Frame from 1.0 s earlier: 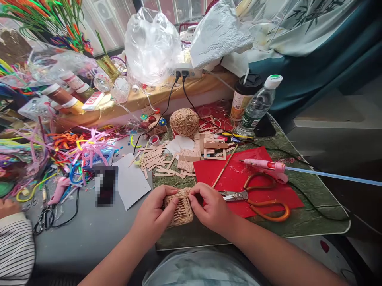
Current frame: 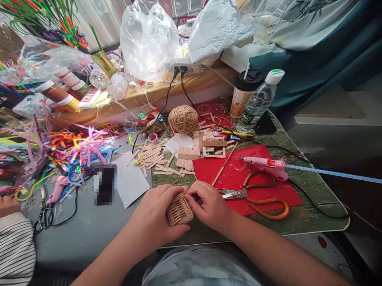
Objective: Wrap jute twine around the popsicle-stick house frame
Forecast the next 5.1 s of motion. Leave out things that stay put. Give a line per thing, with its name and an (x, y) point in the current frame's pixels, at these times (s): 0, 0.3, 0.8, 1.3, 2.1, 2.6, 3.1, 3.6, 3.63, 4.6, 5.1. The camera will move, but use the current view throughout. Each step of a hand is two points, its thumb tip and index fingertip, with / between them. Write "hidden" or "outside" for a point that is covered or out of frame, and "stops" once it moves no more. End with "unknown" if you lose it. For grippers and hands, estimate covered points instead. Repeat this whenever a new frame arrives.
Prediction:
twine-wrapped popsicle-stick house frame: (179, 210) (177, 210) (182, 205) (181, 209) (183, 209) (185, 208) (185, 209) (186, 207) (187, 207) (184, 210) (184, 209)
pink hot glue gun with long glue stick: (267, 165) (267, 165) (267, 165) (267, 165) (267, 165) (267, 165) (267, 165) (267, 165) (265, 165) (220, 206) (220, 206)
left hand: (182, 225)/(184, 193) (175, 223)/(177, 185) (179, 225)/(173, 192) (183, 202)/(187, 192) (177, 204)/(184, 193) (177, 202)/(186, 192) stops
right hand: (187, 196)/(188, 200) (190, 196)/(189, 199) (196, 192)/(195, 196) (192, 196)/(189, 199) (196, 195)/(192, 197) (196, 193)/(194, 197) (208, 198)/(203, 196) (270, 178)/(291, 167) (267, 176)/(284, 165) (220, 211)/(220, 205) (220, 212)/(221, 206)

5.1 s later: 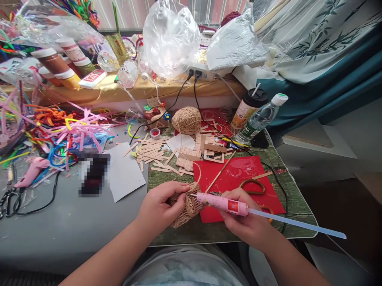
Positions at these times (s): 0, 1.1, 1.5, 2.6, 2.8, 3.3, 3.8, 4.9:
twine-wrapped popsicle-stick house frame: (187, 206) (187, 205) (189, 204) (189, 205) (189, 205) (191, 204) (191, 203) (196, 192)
pink hot glue gun with long glue stick: (225, 205) (226, 204) (255, 175) (258, 171) stops
left hand: (181, 196)/(190, 191) (181, 195)/(190, 190) (180, 196)/(189, 191) (182, 196)/(190, 191) (182, 196)/(191, 190) (182, 196)/(190, 191) (195, 214)/(192, 188) (191, 209)/(182, 186)
right hand: (222, 211)/(223, 206) (222, 209)/(224, 204) (250, 182)/(252, 177) (200, 195)/(193, 192) (200, 195)/(194, 194) (203, 192)/(198, 190) (202, 192)/(199, 193) (211, 183)/(208, 184)

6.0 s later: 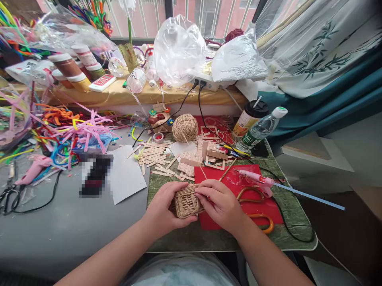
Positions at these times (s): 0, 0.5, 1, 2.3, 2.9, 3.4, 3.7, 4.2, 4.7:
twine-wrapped popsicle-stick house frame: (186, 202) (190, 201) (198, 199) stops
pink hot glue gun with long glue stick: (257, 179) (257, 179) (257, 179) hidden (230, 202) (229, 208) stops
left hand: (194, 218)/(188, 186) (197, 217)/(194, 182) (193, 190)/(198, 184) stops
right hand: (201, 195)/(194, 192) (203, 191)/(198, 189) (206, 189)/(201, 186) unknown

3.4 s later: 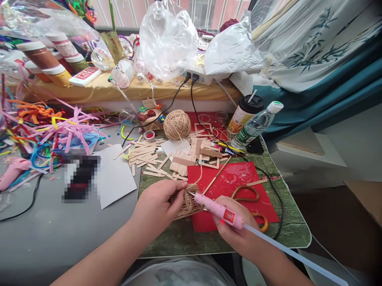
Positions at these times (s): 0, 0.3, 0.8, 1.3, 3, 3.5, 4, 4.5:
pink hot glue gun with long glue stick: (221, 211) (220, 215) (221, 213) (221, 214) (264, 179) (257, 180) stops
left hand: (180, 192)/(187, 186) (181, 191)/(187, 187) (180, 191)/(187, 186) (181, 191)/(187, 186) (181, 192)/(186, 187) (181, 192)/(186, 188) (182, 193)/(187, 187) (187, 199)/(185, 186)
right hand: (216, 217)/(218, 221) (215, 221)/(215, 222) (215, 220)/(217, 221) (216, 219)/(216, 220) (256, 185)/(252, 178) (265, 206)/(267, 205) (202, 192)/(192, 189) (203, 191)/(197, 188)

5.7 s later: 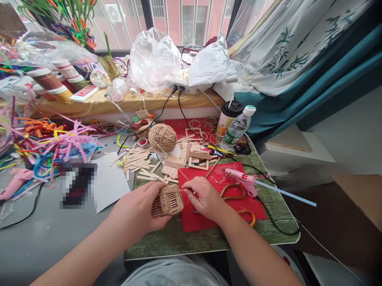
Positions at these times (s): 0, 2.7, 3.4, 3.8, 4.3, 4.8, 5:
twine-wrapped popsicle-stick house frame: (168, 201) (157, 202) stops
pink hot glue gun with long glue stick: (242, 177) hidden (189, 196) (187, 201) (188, 205) stops
left hand: (161, 213)/(164, 190) (150, 195)/(157, 190) (151, 195)/(154, 185) stops

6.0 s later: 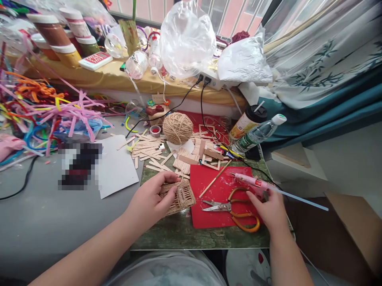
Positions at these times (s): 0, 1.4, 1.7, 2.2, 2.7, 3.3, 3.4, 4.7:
twine-wrapped popsicle-stick house frame: (179, 197) (181, 196) (183, 198) (182, 198) (183, 201) (185, 202) (183, 202) (180, 199)
left hand: (174, 188)/(177, 182) (185, 206)/(177, 187) (177, 215)/(185, 184) (174, 212)/(180, 186) (172, 219)/(170, 193) (186, 216)/(186, 186) (184, 217)/(182, 187) (177, 217)/(164, 191)
right hand: (256, 196)/(264, 194) (199, 189)/(195, 189) (196, 190)/(192, 193) (206, 188)/(200, 186) (198, 191)/(195, 189) (200, 191)/(198, 193) (198, 191)/(197, 194) (198, 184)/(197, 190)

